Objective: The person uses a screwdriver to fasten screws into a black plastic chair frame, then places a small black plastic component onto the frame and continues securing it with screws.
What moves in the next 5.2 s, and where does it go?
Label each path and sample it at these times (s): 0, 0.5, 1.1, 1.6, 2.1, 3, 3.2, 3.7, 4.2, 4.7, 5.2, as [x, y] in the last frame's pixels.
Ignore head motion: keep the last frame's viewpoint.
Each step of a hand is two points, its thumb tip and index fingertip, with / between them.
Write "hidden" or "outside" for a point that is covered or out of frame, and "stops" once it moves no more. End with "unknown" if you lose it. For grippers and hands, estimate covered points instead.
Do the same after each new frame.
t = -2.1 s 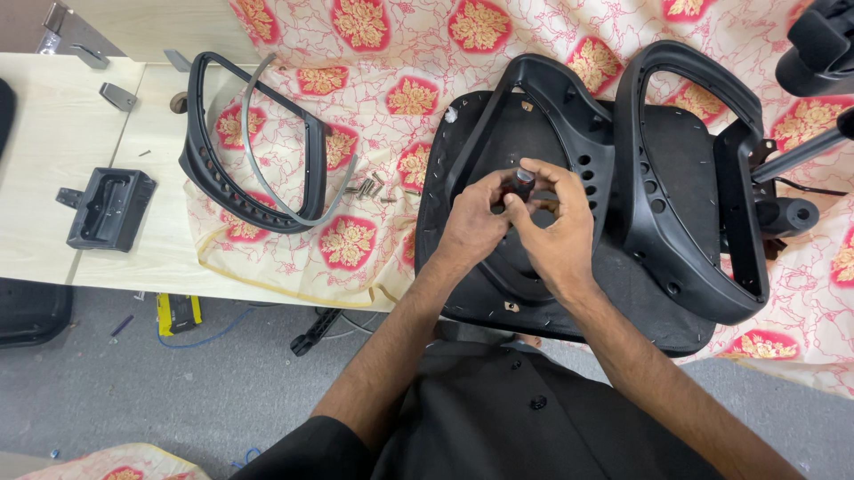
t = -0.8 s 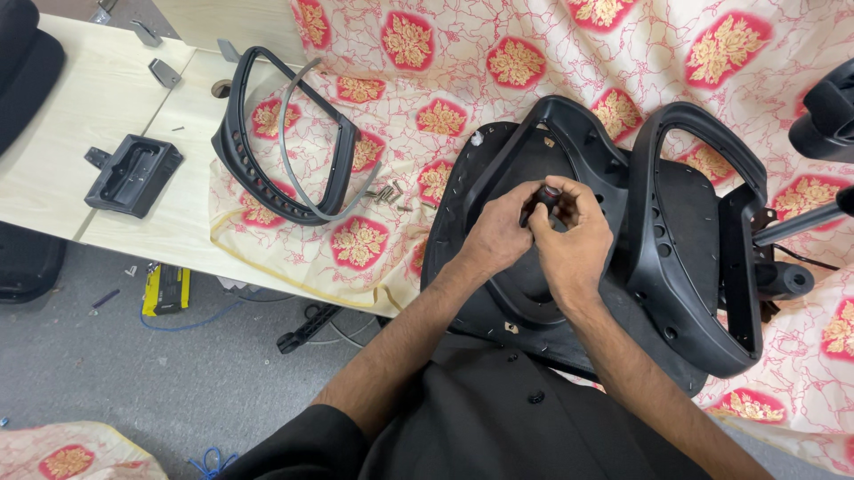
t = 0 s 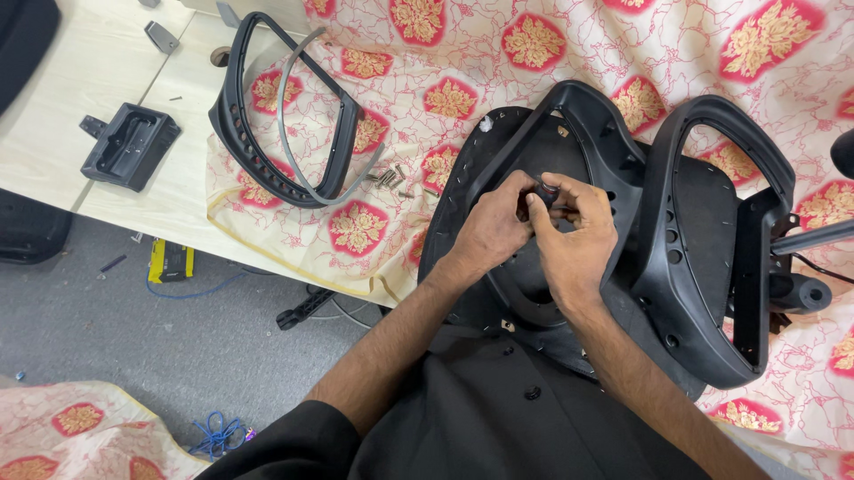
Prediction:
left hand: [542, 210]/[537, 188] [546, 206]/[542, 183] [552, 212]/[554, 173] [550, 216]/[549, 183] [548, 216]/[546, 189] [531, 210]/[523, 186] [533, 217]/[534, 185] [535, 213]/[528, 185] [536, 214]/[527, 191] [536, 211]/[529, 193] [535, 214]/[528, 202]
right hand: [535, 202]/[547, 178] [539, 203]/[558, 175] [549, 200]/[559, 175] [554, 194]/[556, 174] [554, 194]/[556, 174] [524, 207]/[543, 175] [537, 206]/[551, 172] [528, 207]/[547, 173] stops

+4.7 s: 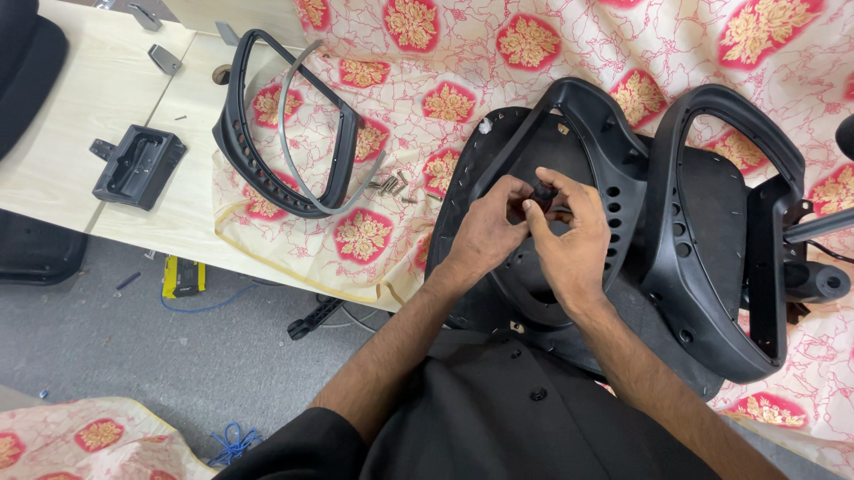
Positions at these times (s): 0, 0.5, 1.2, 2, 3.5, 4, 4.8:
red and black screwdriver: [539, 199] [538, 197] [540, 196] [540, 193] [540, 192] [541, 198] [556, 220]
left hand: [537, 211]/[529, 193] [536, 213]/[528, 202] [538, 223]/[537, 201] [536, 222]/[531, 199] [538, 219]/[538, 196] [530, 225]/[539, 206] [515, 232]/[517, 220]
right hand: [529, 208]/[540, 173] [524, 210]/[538, 175] [536, 208]/[541, 171] [531, 210]/[546, 174] [535, 205]/[543, 168] [538, 211]/[550, 173] [557, 217]/[580, 179]

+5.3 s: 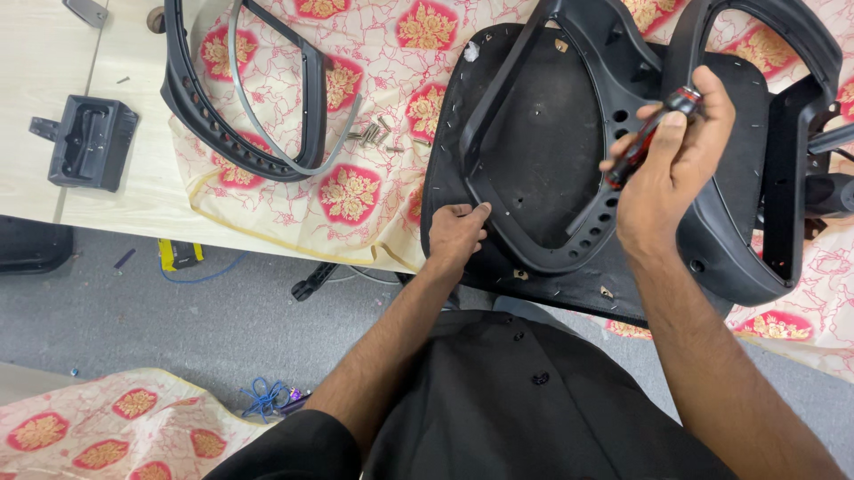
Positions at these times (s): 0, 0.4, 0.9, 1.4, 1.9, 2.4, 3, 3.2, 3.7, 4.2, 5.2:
red and black screwdriver: [638, 149] [550, 214] [553, 228] [553, 234] [551, 232] [550, 231] [545, 230] [543, 230] [569, 219] [572, 209] [394, 179]
left hand: [487, 205]/[473, 212] [492, 210]/[479, 217] [495, 215]/[487, 188] [506, 212]/[509, 209] [505, 207]/[502, 205] [495, 195]/[490, 193] [505, 177]/[508, 176] [506, 180]/[511, 179] [487, 209]/[493, 201] [489, 219]/[488, 205] [363, 194]/[367, 184]
right hand: [676, 114]/[694, 81] [520, 211]/[531, 226] [514, 217]/[519, 221] [514, 221]/[521, 221] [513, 220]/[523, 224] [506, 211]/[508, 213] [517, 185]/[512, 194] [519, 184]/[515, 193] [539, 187]/[545, 203] [547, 178]/[552, 193] [352, 146]/[356, 148]

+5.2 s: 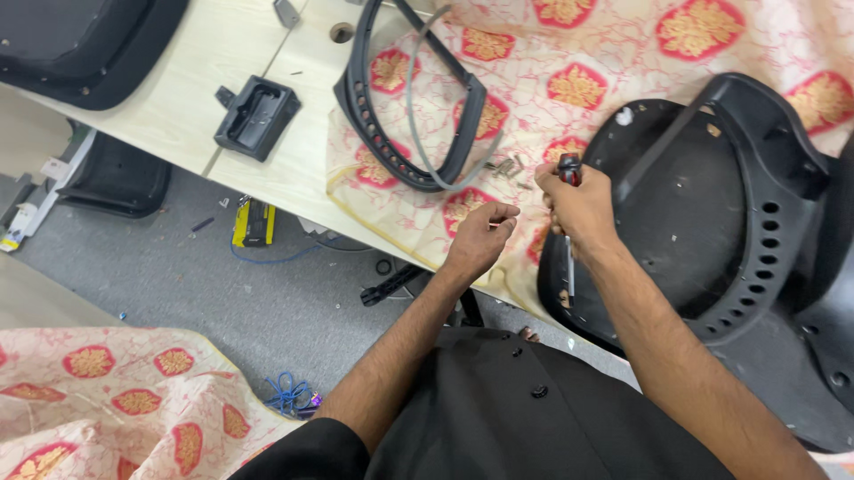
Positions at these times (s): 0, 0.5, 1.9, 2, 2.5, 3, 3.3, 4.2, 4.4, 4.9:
red and black screwdriver: [570, 213] [376, 179] [315, 154] [316, 153] [395, 147] [602, 168] [682, 186] [759, 210] [834, 219] [846, 212]
small black plastic tray: [258, 117] [258, 117] [231, 114] [230, 106] [318, 68] [560, 78] [666, 88] [821, 122] [815, 125] [817, 130]
left hand: [513, 220]/[515, 212] [336, 172]/[337, 166] [266, 158]/[252, 152] [265, 153]/[250, 147] [327, 125]/[313, 111] [541, 144]/[531, 121] [634, 159]/[624, 133] [741, 201]/[733, 169] [733, 203]/[726, 172] [733, 209]/[726, 179]
right hand: [540, 176]/[540, 178] [339, 153]/[347, 146] [277, 151]/[289, 139] [275, 141]/[289, 132] [376, 75]/[379, 97] [609, 94]/[612, 101] [707, 112]/[715, 112] [733, 209]/[746, 221] [827, 168]/[825, 180] [840, 151]/[828, 156]

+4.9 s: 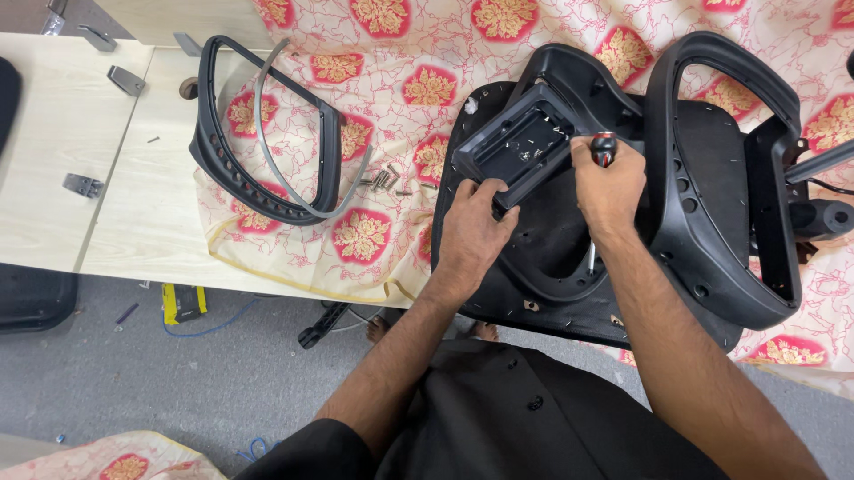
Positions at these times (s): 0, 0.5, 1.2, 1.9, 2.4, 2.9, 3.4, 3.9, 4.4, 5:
red and black screwdriver: [599, 193] [530, 239] [535, 263] [554, 230] [548, 186] [526, 192] [520, 181] [503, 180] [512, 183] [514, 180]
small black plastic tray: [518, 147] [464, 131] [409, 132] [413, 137] stops
black plastic armrest frame: [621, 133] [610, 149] [592, 149] [593, 154] [601, 150] [603, 152] [604, 150] [610, 156] stops
left hand: [515, 212]/[503, 186] [465, 192]/[448, 170] [423, 181]/[406, 169] [427, 185]/[409, 167] [483, 233]/[468, 215] [494, 241]/[470, 220] [494, 241]/[471, 219] [491, 233]/[483, 188] [510, 201]/[510, 171] [519, 191]/[502, 170]
right hand: [577, 143]/[574, 147] [499, 261]/[530, 249] [507, 283]/[541, 275] [522, 226]/[538, 218] [543, 189]/[557, 155] [521, 192]/[529, 157] [512, 185]/[528, 156] [504, 188]/[500, 155] [508, 187]/[514, 156] [510, 190]/[516, 158]

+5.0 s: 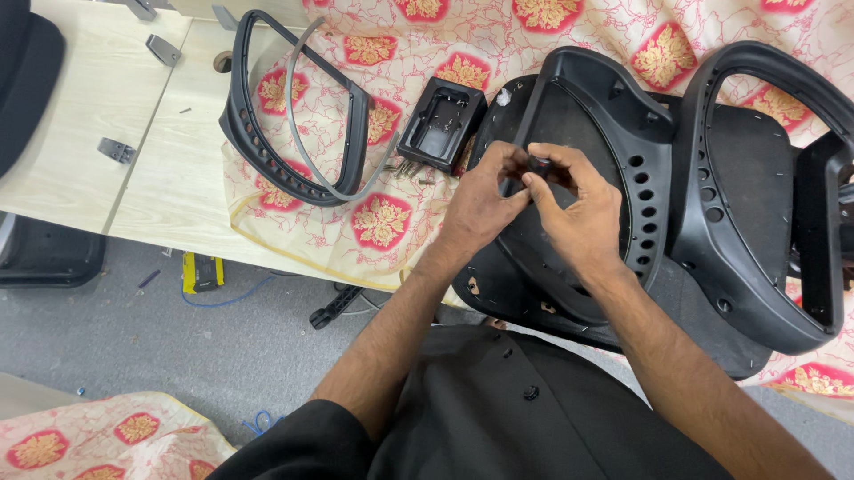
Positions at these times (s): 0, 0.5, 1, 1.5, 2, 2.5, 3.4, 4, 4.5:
left hand: [537, 183]/[521, 161] [540, 185]/[533, 162] [531, 191]/[526, 169] [534, 197]/[531, 169] [532, 193]/[533, 150] [536, 197]/[528, 164] [544, 196]/[535, 168] [545, 195]/[547, 160] [548, 196]/[545, 157]
right hand: [527, 180]/[536, 148] [528, 182]/[544, 145] [519, 187]/[536, 154] [520, 196]/[543, 149] [526, 194]/[539, 149] [534, 186]/[535, 142] [536, 187]/[550, 147] [547, 183]/[557, 134] [551, 181]/[558, 134]

